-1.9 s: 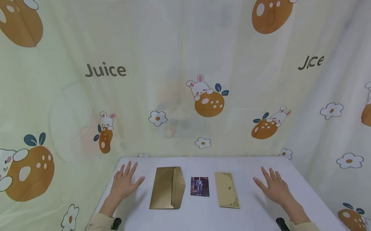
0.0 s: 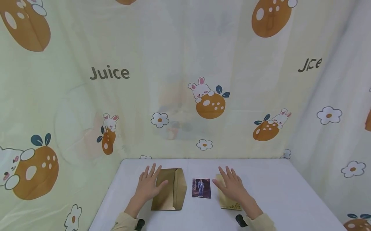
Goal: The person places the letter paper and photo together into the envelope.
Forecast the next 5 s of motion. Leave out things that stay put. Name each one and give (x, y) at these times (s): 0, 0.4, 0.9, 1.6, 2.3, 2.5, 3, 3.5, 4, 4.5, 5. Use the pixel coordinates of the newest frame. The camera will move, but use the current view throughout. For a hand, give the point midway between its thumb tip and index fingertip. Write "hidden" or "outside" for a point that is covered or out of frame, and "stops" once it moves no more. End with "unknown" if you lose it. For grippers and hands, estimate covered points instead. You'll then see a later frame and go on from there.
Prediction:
left hand: (171, 171) (173, 173) (178, 179) (183, 184) (181, 187) (178, 189) stops
right hand: (222, 172) (212, 174) (195, 182) (184, 186) (184, 187) (185, 187) (184, 186) (186, 186) (198, 183) (210, 181) (211, 180)

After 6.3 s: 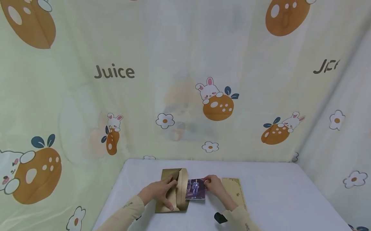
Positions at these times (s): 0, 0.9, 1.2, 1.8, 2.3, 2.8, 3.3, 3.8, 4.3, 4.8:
photo of a person: (196, 189) (178, 191) (176, 192) hidden hidden hidden hidden hidden hidden hidden
right hand: (210, 179) (189, 182) (185, 182) (184, 185) (186, 178) (202, 178) (223, 178) (236, 184) (240, 188) (247, 189)

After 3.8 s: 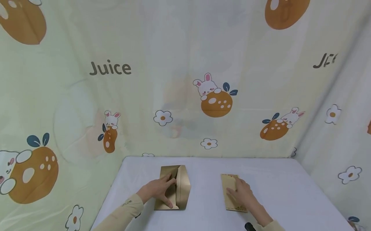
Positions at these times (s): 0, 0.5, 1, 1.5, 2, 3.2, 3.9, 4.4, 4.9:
folded beige letter paper: (234, 192) (234, 192) (234, 192) (233, 188) (224, 184) (186, 183) (184, 183) (181, 184) (178, 185)
right hand: (235, 180) (238, 185) (245, 185) (246, 182) (237, 177) (201, 176) (198, 176) (194, 178) (187, 178)

